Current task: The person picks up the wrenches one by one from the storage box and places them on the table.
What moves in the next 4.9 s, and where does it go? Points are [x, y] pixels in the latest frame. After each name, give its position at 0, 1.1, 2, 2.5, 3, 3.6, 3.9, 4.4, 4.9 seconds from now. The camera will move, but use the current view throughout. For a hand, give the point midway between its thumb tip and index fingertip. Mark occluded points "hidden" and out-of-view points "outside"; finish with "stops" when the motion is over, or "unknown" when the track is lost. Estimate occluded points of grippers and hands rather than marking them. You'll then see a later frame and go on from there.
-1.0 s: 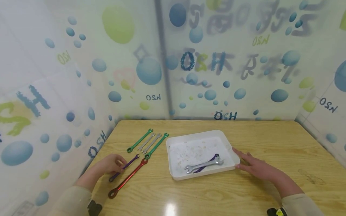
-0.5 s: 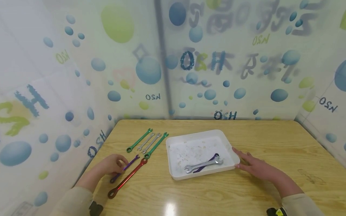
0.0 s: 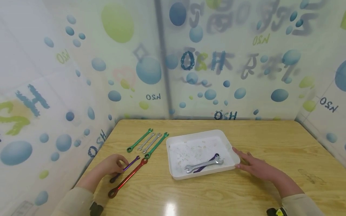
left hand: [122, 169] [140, 157] [166, 152] [182, 154] [195, 162] [200, 164] [201, 164] [202, 166] [202, 167]

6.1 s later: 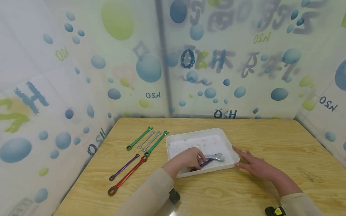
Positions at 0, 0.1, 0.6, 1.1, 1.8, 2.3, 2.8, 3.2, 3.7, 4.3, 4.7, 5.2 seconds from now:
purple combination wrench: [204, 163] [204, 163] [203, 164] [202, 164] [199, 164] [195, 158] [188, 151] [181, 151] [163, 151] [137, 152] [128, 157] [122, 161]
left hand: [200, 167] [200, 166] [198, 167] [197, 167] [193, 164] [189, 160] [180, 154] [173, 154] [157, 155] [132, 155] [123, 158] [117, 163]

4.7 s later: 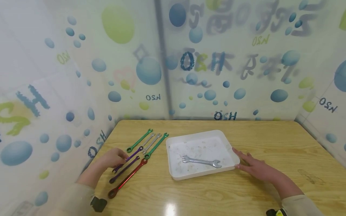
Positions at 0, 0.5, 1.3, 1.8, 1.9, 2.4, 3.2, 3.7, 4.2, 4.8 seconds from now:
purple combination wrench: [128, 159] [122, 163] stops
left hand: [123, 161] [117, 165] [116, 165] [117, 166] [117, 165] [130, 155] [161, 144] [179, 146] [191, 151] [198, 158]

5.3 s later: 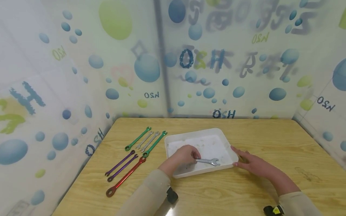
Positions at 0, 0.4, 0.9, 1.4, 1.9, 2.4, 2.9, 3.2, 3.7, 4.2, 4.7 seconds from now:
large silver open-end wrench: [201, 160] [200, 162] [200, 163] [200, 163] [200, 159] [199, 157] [191, 153] [184, 151] [173, 149] [156, 148] [138, 148]
left hand: [195, 162] [196, 163] [196, 164] [197, 164] [197, 161] [195, 159] [188, 155] [183, 152] [172, 148] [154, 147] [136, 147]

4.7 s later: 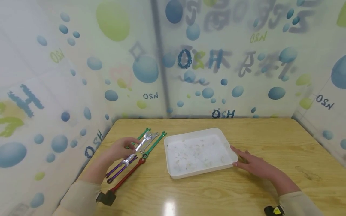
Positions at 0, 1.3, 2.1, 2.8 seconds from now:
large silver open-end wrench: [137, 149] [109, 163] stops
left hand: [135, 148] [107, 162] [105, 165] [105, 165]

